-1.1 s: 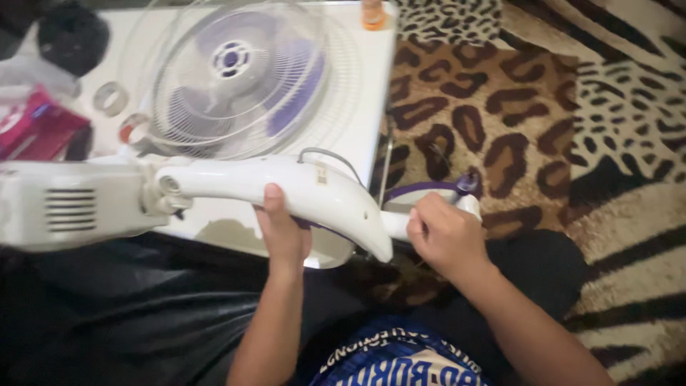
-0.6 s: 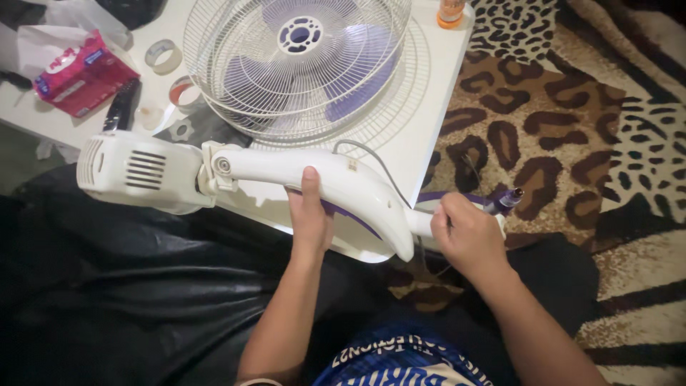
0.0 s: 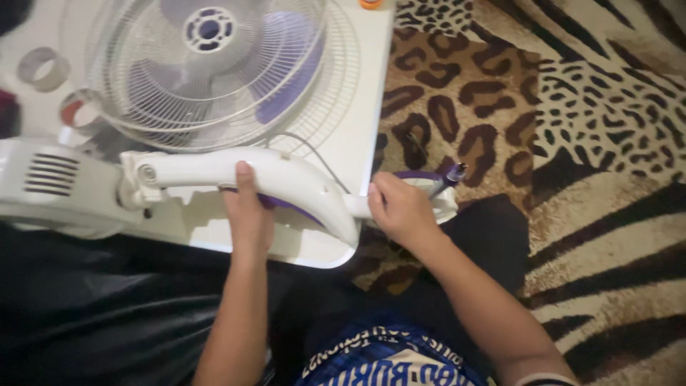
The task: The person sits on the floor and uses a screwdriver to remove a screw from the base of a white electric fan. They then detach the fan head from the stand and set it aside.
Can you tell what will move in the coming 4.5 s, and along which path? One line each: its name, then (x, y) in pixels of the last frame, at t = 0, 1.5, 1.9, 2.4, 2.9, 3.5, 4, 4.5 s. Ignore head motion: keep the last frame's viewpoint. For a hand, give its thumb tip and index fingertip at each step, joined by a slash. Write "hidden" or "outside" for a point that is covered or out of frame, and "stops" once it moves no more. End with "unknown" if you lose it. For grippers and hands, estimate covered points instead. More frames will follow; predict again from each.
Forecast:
white fan motor head with curved neck: (198, 172) (225, 163) (326, 224) stops
left hand: (241, 167)/(237, 153) (290, 198)/(228, 168) (452, 189)/(438, 143) (461, 173)/(449, 161) (439, 171)/(428, 183) (419, 184)/(419, 191) (442, 176)/(426, 188) (431, 181)/(424, 187)
right hand: (372, 189)/(377, 193) (424, 166)/(424, 173) (486, 142)/(481, 149) (479, 163)/(476, 169) (472, 168)/(469, 174) (475, 167)/(471, 172) (475, 175)/(470, 182) (458, 187)/(453, 190)

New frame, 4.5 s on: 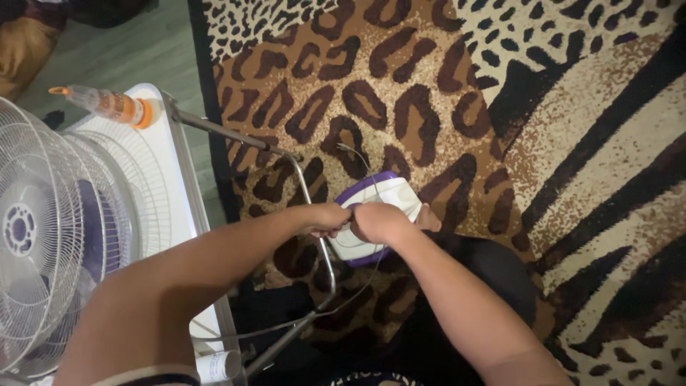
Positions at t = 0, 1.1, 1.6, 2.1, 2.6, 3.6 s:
left hand: (349, 216)/(342, 227) (347, 213)/(341, 230) (362, 223)/(351, 204) (354, 220)/(349, 215) (350, 220)/(343, 215) outside
right hand: (358, 225)/(361, 224) (356, 216)/(361, 219) (395, 212)/(396, 212) (395, 207)/(396, 210) (390, 206)/(395, 208) (362, 170)/(365, 173)

